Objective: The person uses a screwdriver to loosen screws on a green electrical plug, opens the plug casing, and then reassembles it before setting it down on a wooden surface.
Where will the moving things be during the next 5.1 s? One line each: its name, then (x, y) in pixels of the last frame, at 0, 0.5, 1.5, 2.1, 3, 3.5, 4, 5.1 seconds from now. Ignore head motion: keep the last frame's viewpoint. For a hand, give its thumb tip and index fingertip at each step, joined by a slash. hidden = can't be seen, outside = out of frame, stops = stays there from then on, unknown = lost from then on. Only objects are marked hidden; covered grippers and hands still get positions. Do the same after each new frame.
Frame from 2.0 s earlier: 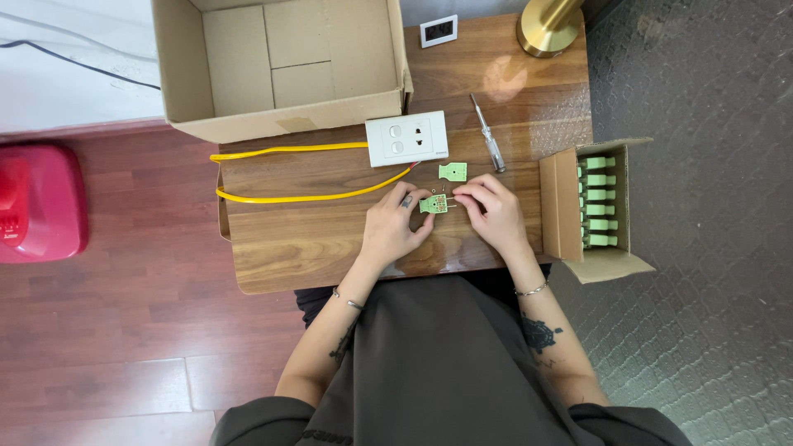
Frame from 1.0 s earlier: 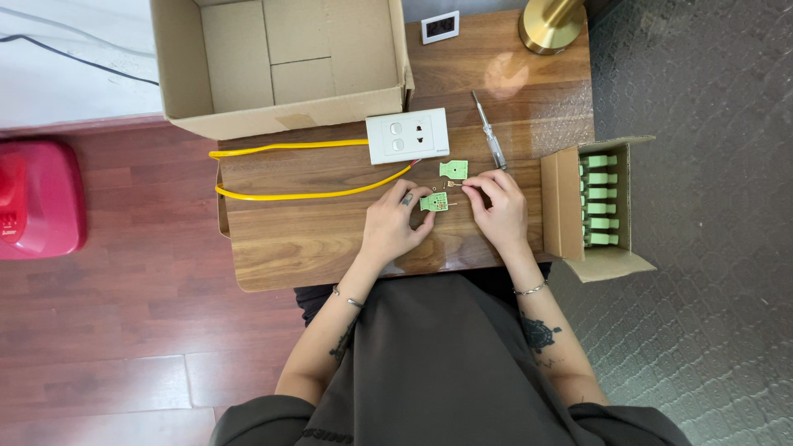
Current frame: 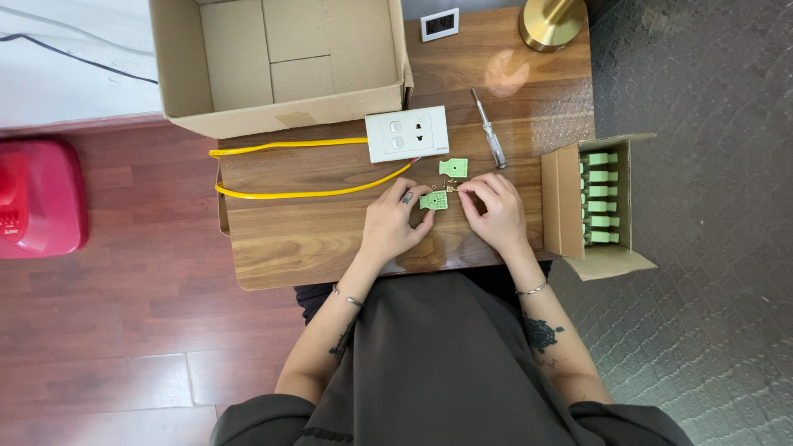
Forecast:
metal plug prong: (452, 182) (452, 182) (452, 182) (452, 182) (452, 182) (452, 182) (452, 182) (448, 199)
metal plug prong: (454, 190) (452, 189) hidden hidden (453, 190) (447, 204) stops
left hand: (429, 213)/(429, 194) (399, 185)/(405, 175) (413, 205)/(415, 206) stops
right hand: (462, 193)/(460, 192) (457, 193)/(458, 190) (441, 208)/(444, 189) (441, 208)/(444, 190) (459, 191)/(461, 188) (450, 201)/(451, 203) (444, 209)/(447, 208) (455, 197)/(455, 197)

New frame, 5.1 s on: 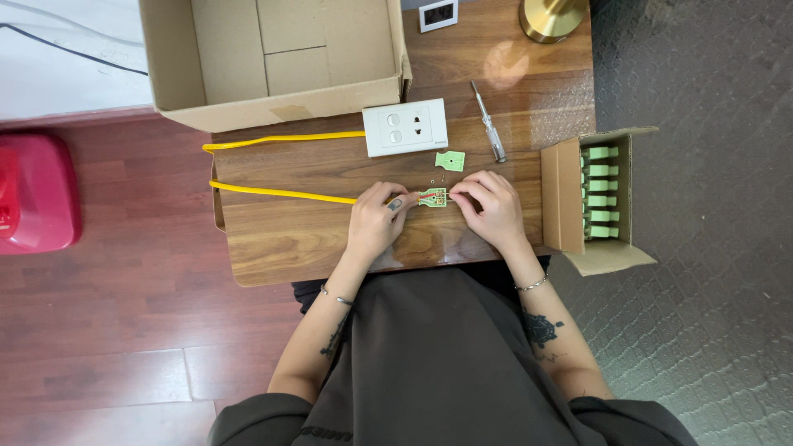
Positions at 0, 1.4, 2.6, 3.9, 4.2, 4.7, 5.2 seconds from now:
green plug cover: (451, 160) (459, 159) (432, 194) stops
left hand: (412, 198)/(413, 201) (411, 196)/(414, 196) (411, 197)/(415, 196) (426, 202)/(431, 203) (433, 206)/(430, 207) (427, 182)/(429, 184) (430, 180)/(424, 181)
right hand: (454, 193)/(455, 192) (466, 166)/(466, 150) (437, 205)/(434, 184) (444, 202)/(446, 201) (438, 203)/(440, 188) stops

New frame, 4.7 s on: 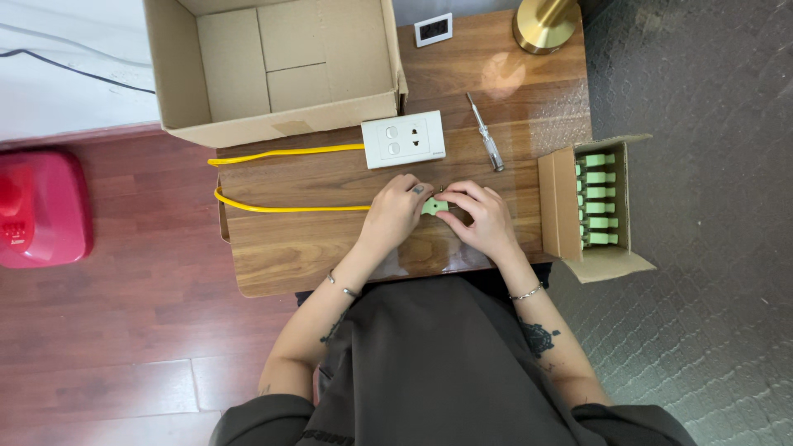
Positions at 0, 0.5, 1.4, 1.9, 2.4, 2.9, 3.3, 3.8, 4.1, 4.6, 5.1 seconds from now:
green plug body: (435, 208) (436, 208) (437, 207) (436, 211) (431, 198) (424, 177) (426, 178) (429, 182) (428, 183) (425, 177) (423, 174)
clear-handled screwdriver: (486, 135) (486, 135) (486, 135) (486, 135) (486, 135) (486, 135) (486, 135) (486, 135) (486, 135) (485, 134) (491, 171)
left hand: (425, 192)/(427, 194) (428, 191)/(422, 192) (430, 218)/(431, 208) (423, 216)/(432, 212) (424, 211)/(428, 197) (417, 193)/(419, 180) (423, 192)/(422, 180) (426, 196)/(426, 182) (427, 198)/(429, 184) (419, 192)/(421, 180) (416, 189)/(418, 179)
right hand: (436, 212)/(438, 198) (436, 212)/(439, 197) (438, 212)/(439, 197) (439, 218)/(440, 201) (447, 194)/(447, 183) (443, 191)/(445, 187) (444, 186)/(445, 186) (435, 187)/(441, 188) (431, 186)/(442, 183) (481, 153)/(499, 145) (495, 180)/(504, 173)

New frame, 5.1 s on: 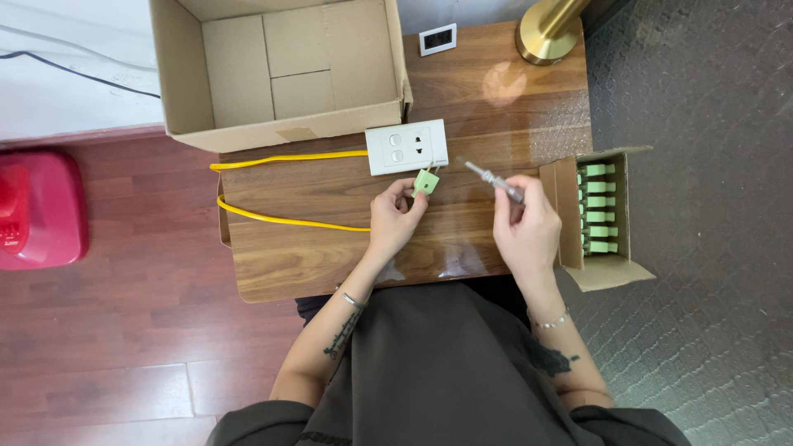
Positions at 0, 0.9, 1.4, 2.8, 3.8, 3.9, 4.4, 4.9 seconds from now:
clear-handled screwdriver: (494, 181) (456, 208) (455, 205) stops
right hand: (499, 190)/(508, 184) (457, 216)/(464, 211) (454, 212)/(459, 197) (456, 210)/(461, 204) (448, 211)/(459, 204) (449, 212)/(460, 200) (446, 209)/(455, 198) (451, 209)/(463, 208)

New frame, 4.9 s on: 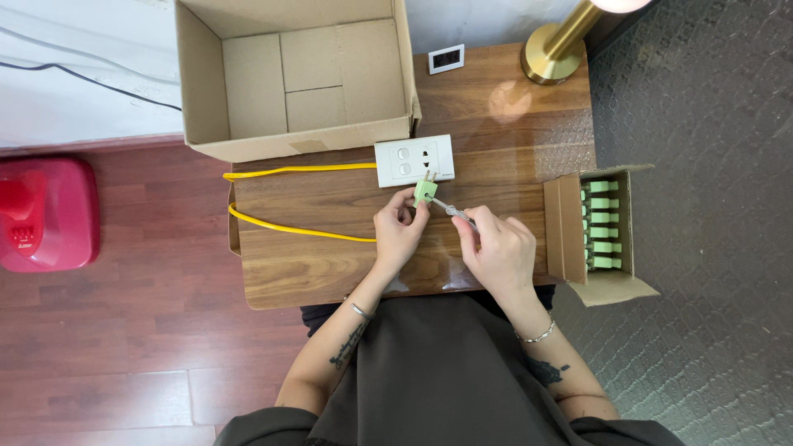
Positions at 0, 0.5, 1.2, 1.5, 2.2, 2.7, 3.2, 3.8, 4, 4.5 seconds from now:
clear-handled screwdriver: (457, 214) (456, 213) (458, 216) (457, 217) (457, 215) (457, 216) (455, 218) (455, 221) (457, 219) (501, 177)
right hand: (458, 221)/(469, 221) (463, 225)/(465, 218) (463, 223)/(465, 219) (461, 226)/(462, 222) (456, 216)/(469, 220) (456, 222)/(462, 219) (452, 222)/(467, 225) (448, 221)/(466, 231) (455, 220)/(470, 230) (501, 190)/(510, 193)

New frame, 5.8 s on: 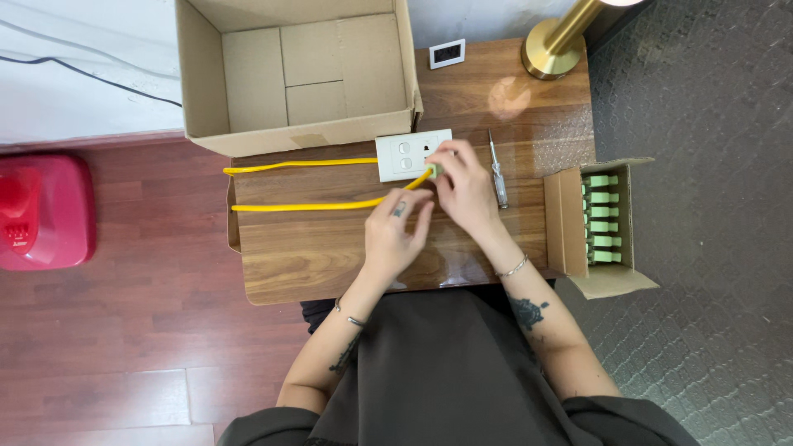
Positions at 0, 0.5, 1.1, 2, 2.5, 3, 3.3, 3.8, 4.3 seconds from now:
green plug body: (432, 170) (432, 146) stops
yellow cable: (328, 206) (330, 178) stops
left hand: (428, 204)/(432, 195) (412, 178)/(405, 162) (417, 170)/(403, 148) (403, 165)/(401, 150) (401, 160)/(398, 152) (396, 162)/(399, 147) (399, 165)/(403, 148) (401, 166)/(404, 148) (411, 173)/(404, 147)
right hand: (436, 171)/(430, 164) (426, 152)/(429, 139) (419, 157)/(427, 141) stops

